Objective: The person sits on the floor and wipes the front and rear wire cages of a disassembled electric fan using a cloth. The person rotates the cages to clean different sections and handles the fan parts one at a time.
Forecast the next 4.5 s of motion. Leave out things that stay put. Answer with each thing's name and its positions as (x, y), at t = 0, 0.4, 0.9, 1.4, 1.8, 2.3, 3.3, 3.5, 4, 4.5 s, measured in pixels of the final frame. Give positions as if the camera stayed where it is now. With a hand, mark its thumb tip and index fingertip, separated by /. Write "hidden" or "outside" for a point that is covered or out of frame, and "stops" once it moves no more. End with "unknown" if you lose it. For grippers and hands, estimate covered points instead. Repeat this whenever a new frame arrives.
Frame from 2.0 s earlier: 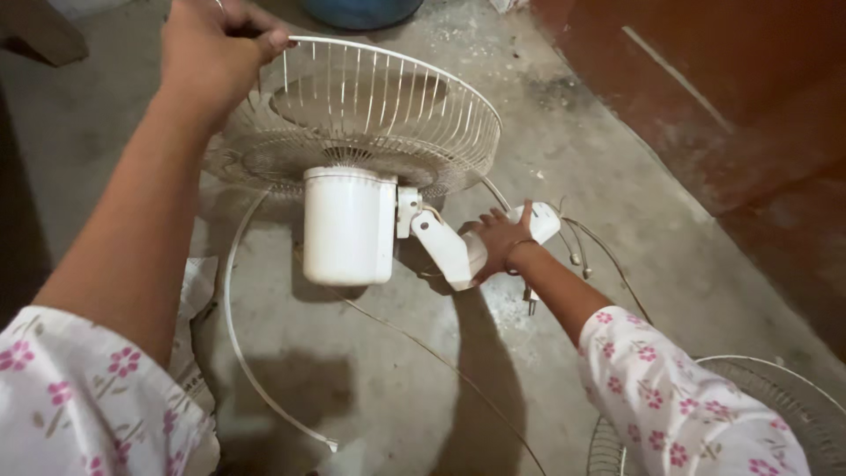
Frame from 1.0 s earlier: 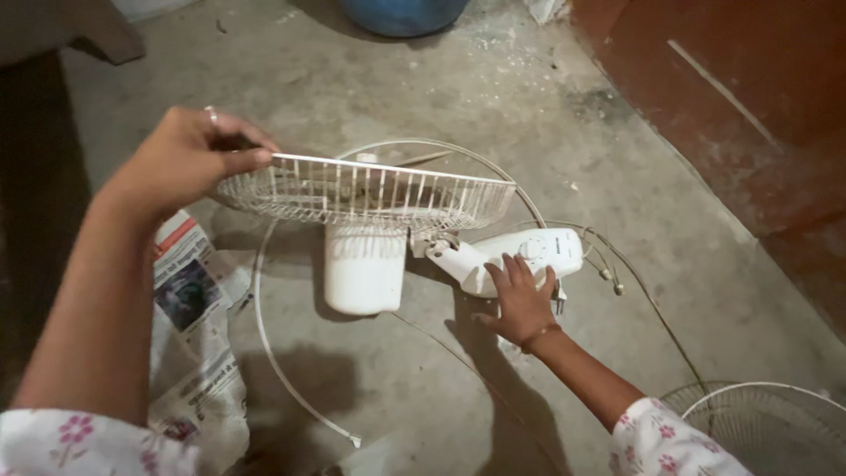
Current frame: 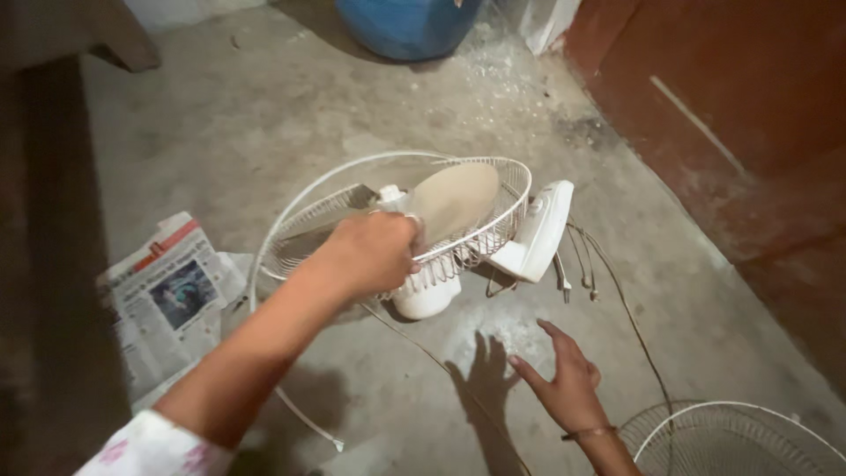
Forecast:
white fan body with rear cage and blades: (430, 251) (464, 223) stops
white front wire fan cage: (727, 447) (727, 447) (727, 447) (727, 447) (727, 447) (727, 447) (727, 447) (727, 447) outside outside
left hand: (406, 257)/(412, 249) (458, 208)/(454, 129) outside/(142, 178) (304, 317)/(231, 220) (248, 382)/(123, 264) outside outside/(459, 429) (474, 475)/(489, 411) (472, 376)/(492, 339) unknown
right hand: (515, 363)/(544, 324) (559, 294)/(555, 263) (402, 194)/(302, 177) (422, 253)/(371, 229) (504, 269)/(426, 248) (509, 221)/(452, 217) (668, 443)/(681, 426) outside outside outside

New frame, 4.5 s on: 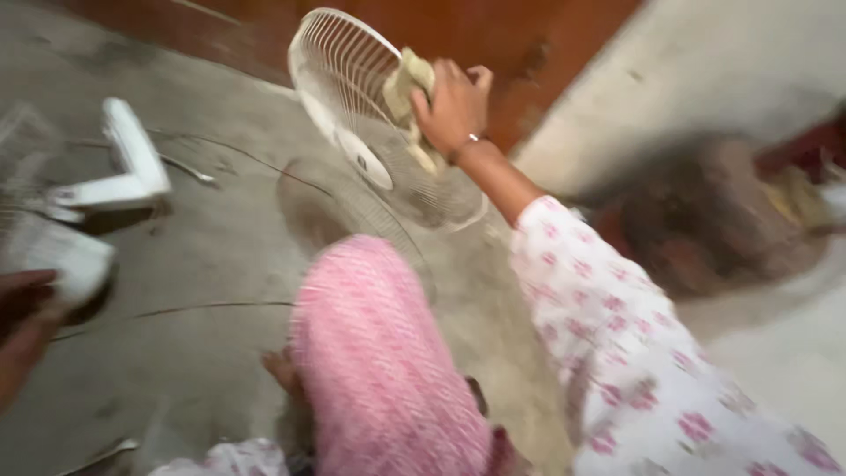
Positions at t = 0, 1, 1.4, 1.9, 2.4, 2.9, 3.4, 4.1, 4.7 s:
white front wire fan cage: (373, 139) outside outside outside outside outside outside outside outside
beige cloth: (410, 95) outside outside outside outside outside outside outside outside
right hand: (413, 99)/(428, 80) (93, 227)/(26, 203) (80, 203)/(40, 189) (102, 200)/(72, 189) (204, 151)/(187, 139) (111, 187)/(74, 170) (53, 252)/outside (21, 244)/outside (71, 211)/(39, 192)

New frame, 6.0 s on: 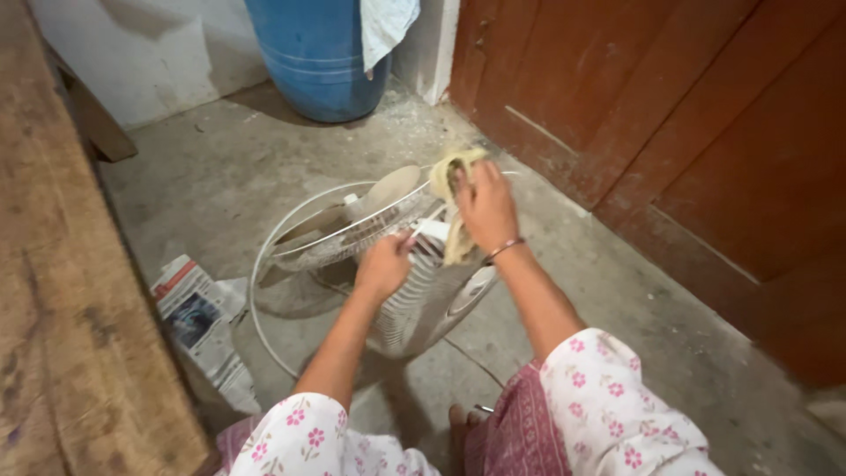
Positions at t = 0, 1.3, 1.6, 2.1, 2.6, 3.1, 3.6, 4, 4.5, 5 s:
white front wire fan cage: (436, 280) (431, 272) (420, 269) (401, 264) (414, 270) (425, 279) stops
beige cloth: (453, 196) (425, 200) (487, 204) (430, 263) (490, 201) (445, 253) (488, 225) (482, 258) (463, 283) (446, 195)
left hand: (411, 243)/(410, 236) (376, 244)/(386, 239) (367, 238)/(374, 231) (359, 242)/(367, 221) (392, 226)/(386, 216) (410, 241)/(416, 235) (391, 238)/(402, 229) (375, 238)/(390, 224) (375, 241)/(390, 228) (388, 243)/(399, 222)
right hand: (452, 181)/(463, 181) (453, 222)/(439, 205) (498, 225)/(484, 206) (451, 230)/(426, 206) (501, 174)/(505, 145) (439, 203)/(443, 207) (495, 187)/(501, 172) (482, 226)/(471, 218) (458, 250)/(454, 245) (435, 218)/(429, 198)

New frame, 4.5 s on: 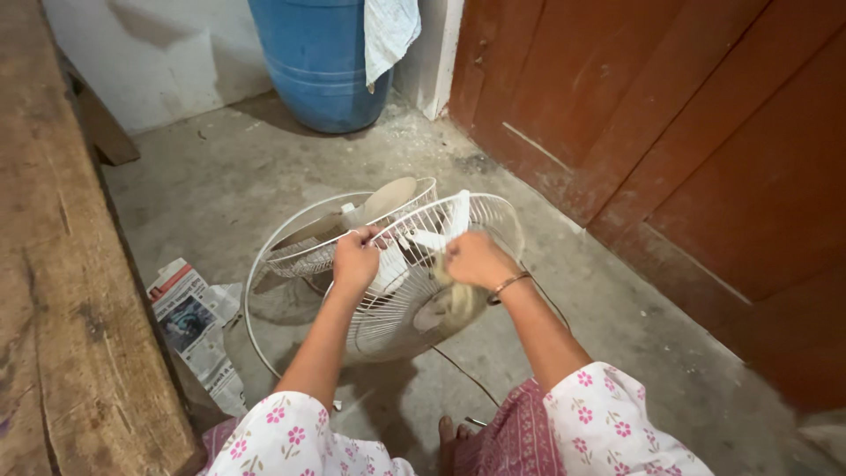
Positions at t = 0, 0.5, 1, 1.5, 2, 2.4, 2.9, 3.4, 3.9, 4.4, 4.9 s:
white front wire fan cage: (420, 284) (420, 282) (413, 295) (412, 297) (406, 289) (406, 287) (404, 288) (394, 293) (383, 298) (390, 300) (394, 301)
beige cloth: (457, 291) (442, 203) (455, 276) (432, 221) (453, 212) (461, 317) (464, 293) (443, 251) (443, 293) (458, 279) (435, 259)
left hand: (369, 247)/(385, 235) (383, 249)/(394, 229) (391, 246)/(400, 235) (382, 250)/(390, 240) (384, 238)/(390, 226) (377, 235)/(385, 225) (370, 236)/(379, 225) (381, 234)/(382, 221) (369, 228)/(372, 230) (376, 233)/(380, 231) (379, 233)/(382, 235)
right hand: (452, 258)/(449, 252) (431, 225)/(425, 205) (433, 229)/(429, 229) (432, 236)/(426, 235) (454, 220)/(442, 205) (430, 265)/(422, 262) (444, 253)/(438, 252) (430, 221)/(425, 206) (419, 247)/(411, 236) (464, 226)/(458, 218) (423, 256)/(417, 251)

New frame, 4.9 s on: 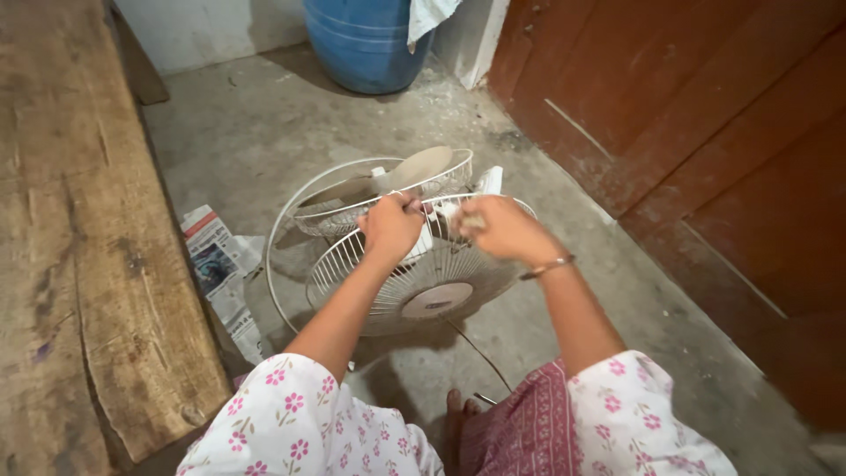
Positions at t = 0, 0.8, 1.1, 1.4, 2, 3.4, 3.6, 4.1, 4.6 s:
white front wire fan cage: (423, 272) (408, 273) (415, 273) (415, 277) (411, 275) (408, 271) stops
beige cloth: (473, 235) (470, 244) (480, 271) (466, 251) (477, 226) (496, 248) (486, 259) (490, 262) (476, 252)
right hand: (462, 230)/(456, 225) (459, 199)/(461, 189) (456, 226)/(459, 221) (458, 200)/(459, 188) (470, 195)/(472, 172) (484, 196)/(485, 189) (471, 216)/(470, 213) (475, 225)/(474, 224) (460, 207)/(459, 203)

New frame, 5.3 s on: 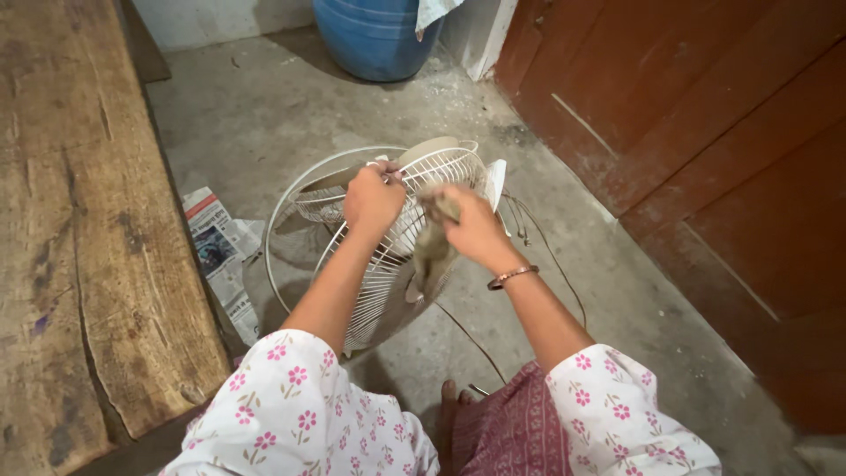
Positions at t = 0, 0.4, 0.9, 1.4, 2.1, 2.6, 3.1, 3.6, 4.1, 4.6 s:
white front wire fan cage: (399, 251) (428, 232) (473, 230) (539, 227) (539, 241) (542, 238) (549, 245) (548, 241) (565, 254) (574, 255)
beige cloth: (432, 245) (761, 187) (717, 281) (673, 380) (642, 324) (839, 170) outside (663, 381) outside (693, 299)
left hand: (397, 175)/(394, 170) (411, 175)/(419, 184) (444, 184)/(455, 190) (494, 193)/(504, 196) (507, 213)/(512, 206) (518, 216)/(520, 204) (524, 219)/(523, 204) (523, 218)/(526, 205) (527, 229)/(537, 223) (536, 231)/(549, 229)
right hand: (451, 217)/(439, 193) (795, 223)/(810, 209) (694, 270)/(695, 264) (720, 366)/(694, 374) (633, 291)/(618, 293) (777, 224)/(774, 209) outside (644, 352)/(622, 352) outside (727, 302)/(722, 268)

